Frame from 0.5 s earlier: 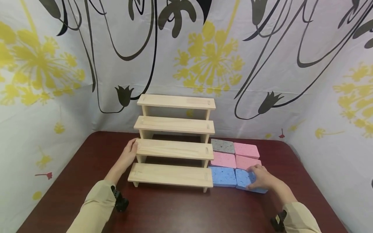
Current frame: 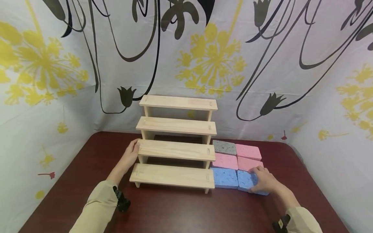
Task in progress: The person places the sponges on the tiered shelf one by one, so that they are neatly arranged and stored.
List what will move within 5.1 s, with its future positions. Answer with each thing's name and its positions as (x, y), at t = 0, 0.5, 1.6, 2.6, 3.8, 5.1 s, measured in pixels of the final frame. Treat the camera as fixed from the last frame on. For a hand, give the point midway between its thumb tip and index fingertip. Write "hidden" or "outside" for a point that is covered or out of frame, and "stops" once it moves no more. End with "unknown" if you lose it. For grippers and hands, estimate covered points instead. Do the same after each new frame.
blue sponge: (254, 182) (254, 182) (254, 178) (247, 168) (238, 153) (222, 146)
right hand: (252, 182) (253, 183) (253, 177) (247, 167) (239, 154) (223, 147)

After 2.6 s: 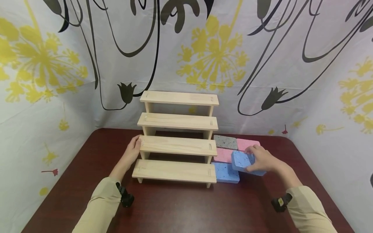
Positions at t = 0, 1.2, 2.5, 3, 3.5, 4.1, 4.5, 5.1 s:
blue sponge: (248, 162) (239, 148) (223, 141) (216, 140) (208, 136) (198, 130) (191, 126) (181, 115)
right hand: (248, 162) (240, 149) (225, 142) (218, 141) (210, 137) (199, 130) (192, 126) (183, 115)

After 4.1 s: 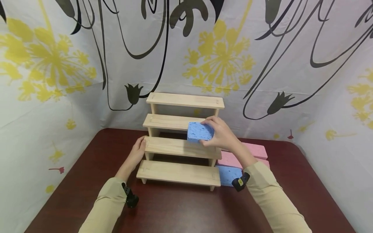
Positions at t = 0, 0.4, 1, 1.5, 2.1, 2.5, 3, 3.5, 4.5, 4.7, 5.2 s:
blue sponge: (203, 133) (196, 129) (187, 117) (180, 110) (175, 98) (172, 96) stops
right hand: (204, 133) (197, 128) (188, 117) (182, 109) (177, 98) (174, 95) (171, 95) (170, 96) (170, 95) (169, 95) (176, 95)

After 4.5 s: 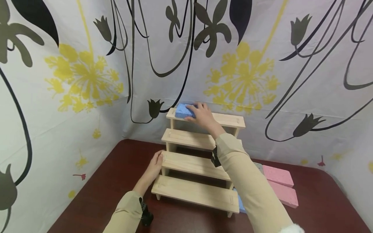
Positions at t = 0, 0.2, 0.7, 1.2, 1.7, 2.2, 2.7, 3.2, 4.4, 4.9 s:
right hand: (189, 112) (189, 112) (195, 112) (209, 117) (222, 126) (239, 135) (251, 147) (258, 165) (253, 205) (252, 204)

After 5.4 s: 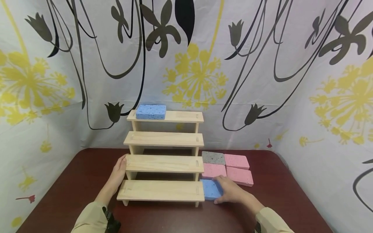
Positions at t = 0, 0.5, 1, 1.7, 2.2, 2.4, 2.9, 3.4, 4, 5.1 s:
blue sponge: (214, 190) (214, 189) (214, 190) (218, 188) (219, 187) (220, 184) (221, 172) (221, 159) (218, 146) (198, 119)
right hand: (216, 191) (215, 191) (216, 191) (221, 190) (222, 187) (223, 184) (224, 172) (225, 159) (222, 146) (203, 119)

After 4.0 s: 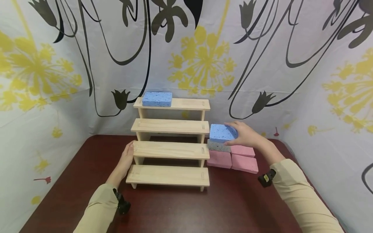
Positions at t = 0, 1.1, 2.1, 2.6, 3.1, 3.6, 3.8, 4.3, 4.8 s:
blue sponge: (224, 134) (204, 106) (192, 102) (190, 101) stops
right hand: (228, 134) (209, 106) (195, 103) (194, 101) (202, 103) (227, 117) (237, 125) (255, 135) (252, 150)

